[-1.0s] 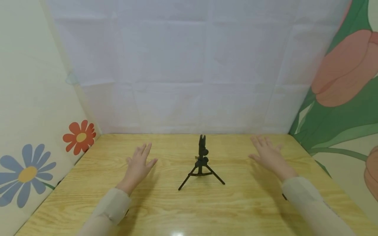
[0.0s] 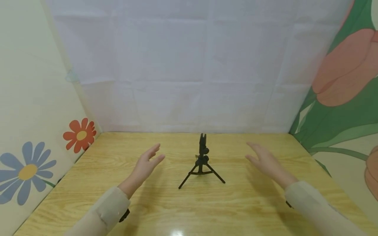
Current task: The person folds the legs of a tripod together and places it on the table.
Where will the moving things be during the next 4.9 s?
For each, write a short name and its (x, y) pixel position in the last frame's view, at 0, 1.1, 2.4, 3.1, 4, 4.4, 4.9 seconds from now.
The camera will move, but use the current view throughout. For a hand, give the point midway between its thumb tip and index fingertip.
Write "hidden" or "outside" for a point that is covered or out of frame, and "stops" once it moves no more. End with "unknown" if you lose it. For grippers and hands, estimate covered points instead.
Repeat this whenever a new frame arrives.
left hand: (155, 149) (164, 150) (178, 148) (185, 146) (193, 141) (196, 140) (197, 139)
right hand: (241, 149) (231, 155) (218, 166) (212, 166) (207, 166) (206, 166) (203, 166)

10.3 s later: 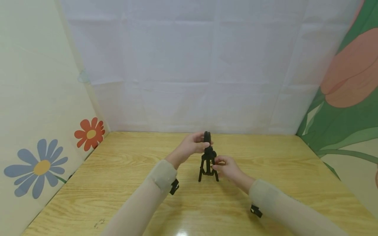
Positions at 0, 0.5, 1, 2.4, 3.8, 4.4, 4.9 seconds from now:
left hand: (204, 140) (205, 141) (205, 141) (209, 141) (197, 138) (192, 144) (189, 152)
right hand: (206, 165) (208, 166) (207, 166) (205, 163) (205, 169) (212, 168) (217, 167)

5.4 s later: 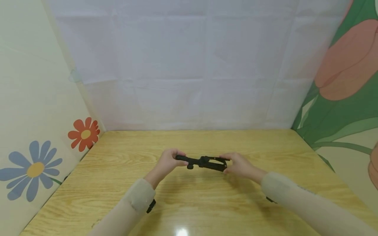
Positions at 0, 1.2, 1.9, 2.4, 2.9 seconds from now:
small black tripod: (203, 163) (204, 169) stops
left hand: (181, 159) (181, 173) stops

